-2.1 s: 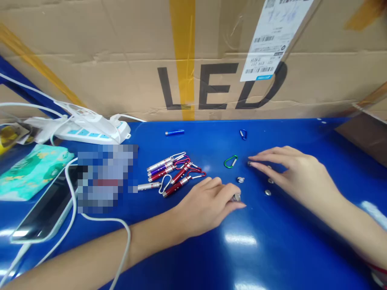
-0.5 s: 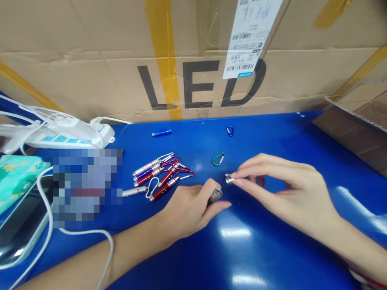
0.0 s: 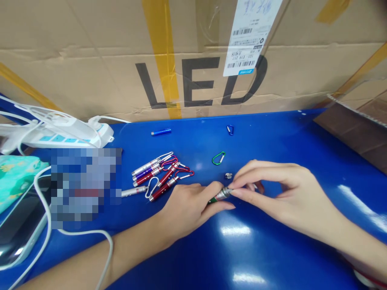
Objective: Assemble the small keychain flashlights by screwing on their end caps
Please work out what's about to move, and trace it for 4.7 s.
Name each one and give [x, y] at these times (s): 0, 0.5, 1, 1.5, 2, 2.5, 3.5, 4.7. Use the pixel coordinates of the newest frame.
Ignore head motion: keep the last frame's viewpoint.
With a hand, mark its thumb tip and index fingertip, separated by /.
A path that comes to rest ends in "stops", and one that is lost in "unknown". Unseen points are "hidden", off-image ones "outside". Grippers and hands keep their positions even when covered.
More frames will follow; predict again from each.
green keychain flashlight: [216, 197] [218, 203] [218, 202] [219, 198] [222, 201] [218, 196] [215, 196] [219, 188]
small metal end cap: [227, 192] [229, 201] [228, 202] [226, 197] [230, 200] [228, 193] [228, 193] [231, 186]
left hand: [235, 206]/[220, 196] [235, 209]/[221, 207] [232, 209]/[220, 205] [232, 203]/[217, 199] [232, 209]/[222, 195] [229, 200]/[224, 185] [232, 203]/[222, 194] [222, 193]/[221, 187]
right hand: [231, 191]/[230, 194] [227, 200]/[231, 204] [226, 197]/[230, 205] [222, 197]/[230, 205] [220, 207]/[240, 216] [218, 198]/[236, 210] [224, 195]/[225, 196] [227, 186]/[232, 187]

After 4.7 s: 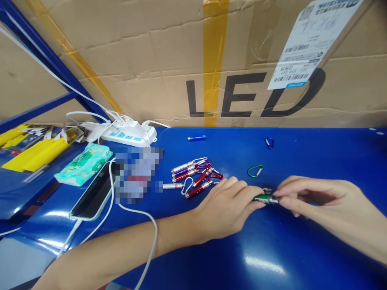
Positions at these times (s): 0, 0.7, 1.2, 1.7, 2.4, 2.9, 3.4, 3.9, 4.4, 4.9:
green keychain flashlight: [261, 198] [262, 205] [261, 201] [260, 204] [256, 201] [256, 197] [258, 196] [255, 193] [256, 196] [254, 192]
small metal end cap: [275, 200] [272, 208] [271, 203] [268, 204] [265, 202] [264, 198] [270, 195] [270, 181] [273, 190] [270, 191]
left hand: [268, 203]/[261, 198] [264, 210]/[260, 204] [261, 203]/[264, 197] [257, 203]/[261, 200] [252, 204]/[258, 198] [258, 197]/[261, 195] [264, 198]/[262, 195] [259, 195]/[260, 192] [263, 200]/[261, 196] [254, 194]/[258, 194]
right hand: [271, 198]/[275, 201] [268, 207]/[275, 215] [265, 211]/[275, 211] [261, 207]/[278, 219] [260, 204]/[270, 217] [256, 204]/[274, 224] [270, 196]/[279, 216] [275, 190]/[275, 189] [276, 197]/[286, 208] [275, 192]/[270, 191]

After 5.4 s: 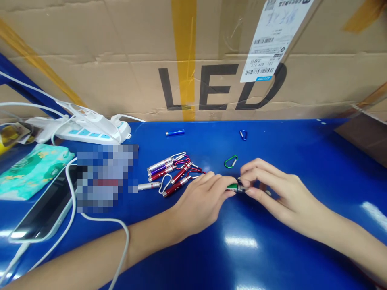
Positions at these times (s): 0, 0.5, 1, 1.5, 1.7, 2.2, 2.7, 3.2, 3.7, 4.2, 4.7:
green keychain flashlight: [232, 188] [233, 199] [232, 199] [235, 198] [235, 194] [234, 189] [229, 193] [231, 197] [230, 193] [228, 187] [226, 187]
small metal end cap: [241, 189] [242, 200] [238, 199] [239, 197] [239, 194] [240, 190] [236, 194] [236, 197] [235, 193] [250, 173] [248, 175]
left hand: [235, 190]/[236, 187] [236, 198]/[235, 201] [232, 197]/[231, 204] [235, 197]/[239, 197] [229, 193]/[236, 191] [228, 188]/[235, 187] [228, 192]/[228, 198] [222, 194]/[227, 203] [230, 192]/[227, 198] [231, 187]/[231, 192] [229, 188]/[232, 193]
right hand: [244, 186]/[243, 191] [236, 198]/[247, 206] [235, 199]/[243, 218] [231, 197]/[244, 219] [238, 193]/[246, 200] [250, 188]/[244, 189] [240, 190]/[238, 198] [232, 196]/[240, 208] [233, 194]/[237, 204] [249, 175]/[250, 179] [342, 126]/[331, 119]

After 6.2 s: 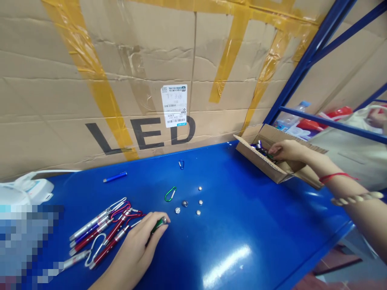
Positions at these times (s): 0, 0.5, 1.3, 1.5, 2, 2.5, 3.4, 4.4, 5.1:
green keychain flashlight: [158, 224] [159, 224] [161, 229] [160, 233] [164, 230] [165, 238] stops
small metal end cap: hidden hidden [166, 222] [168, 227] [168, 229] [169, 235] [173, 240] stops
left hand: [164, 222]/[169, 224] [163, 223]/[169, 225] [163, 230]/[168, 229] [162, 235]/[168, 230] [161, 232]/[168, 230] [164, 240]/[168, 240] [166, 241]/[171, 243] [166, 239]/[173, 235] [166, 241]/[170, 244]

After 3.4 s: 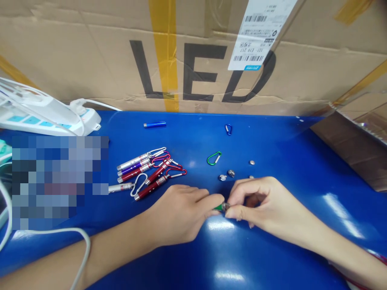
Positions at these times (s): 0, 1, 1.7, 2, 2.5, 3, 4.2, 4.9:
green keychain flashlight: [218, 207] [216, 203] [216, 204] [216, 204] [217, 206] [214, 195] [192, 182] [203, 196]
small metal end cap: [226, 207] [223, 203] [224, 205] [223, 205] [222, 205] [221, 194] [200, 168] [213, 189]
green carabiner clip: [213, 159] [213, 159] [213, 159] [213, 159] [213, 159] [213, 159] [210, 157] [221, 198]
left hand: [219, 207]/[216, 208] [222, 205]/[223, 202] [221, 207]/[216, 208] [220, 206]/[212, 211] [220, 207]/[211, 210] [222, 200]/[217, 199] [204, 179]/[194, 188] [213, 197]/[203, 203]
right hand: [218, 214]/[232, 216] [218, 215]/[234, 215] [230, 201]/[228, 209] [231, 198]/[225, 208] [217, 204]/[227, 213] [226, 194]/[229, 189] [212, 167]/[210, 166] [219, 208]/[206, 187]

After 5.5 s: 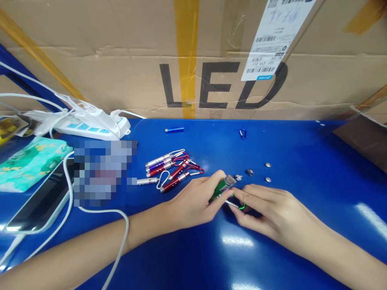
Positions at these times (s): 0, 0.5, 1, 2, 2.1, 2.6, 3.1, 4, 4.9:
green keychain flashlight: [220, 188] [219, 184] [214, 178] [219, 183] [220, 184] [221, 186] [226, 192] [220, 179] [185, 181]
small metal end cap: [230, 180] [226, 174] [219, 165] [228, 177] [230, 178] [229, 178] [239, 189] [225, 174] [199, 175]
green carabiner clip: [237, 202] [231, 198] [234, 188] [235, 194] [235, 196] [236, 194] [253, 183] [235, 180] [208, 177]
left hand: [233, 191]/[222, 193] [231, 189]/[219, 189] [230, 183]/[219, 186] [226, 185]/[220, 189] [226, 187]/[220, 190] [229, 188]/[221, 192] [232, 195]/[228, 204] [221, 181]/[227, 171] [178, 135]/[179, 130]
right hand: [234, 204]/[229, 201] [233, 199]/[227, 198] [236, 197]/[230, 190] [233, 199]/[224, 192] [231, 199]/[226, 197] [236, 194]/[230, 197] [253, 183]/[246, 180] [238, 183]/[228, 166] [267, 159]/[254, 152]

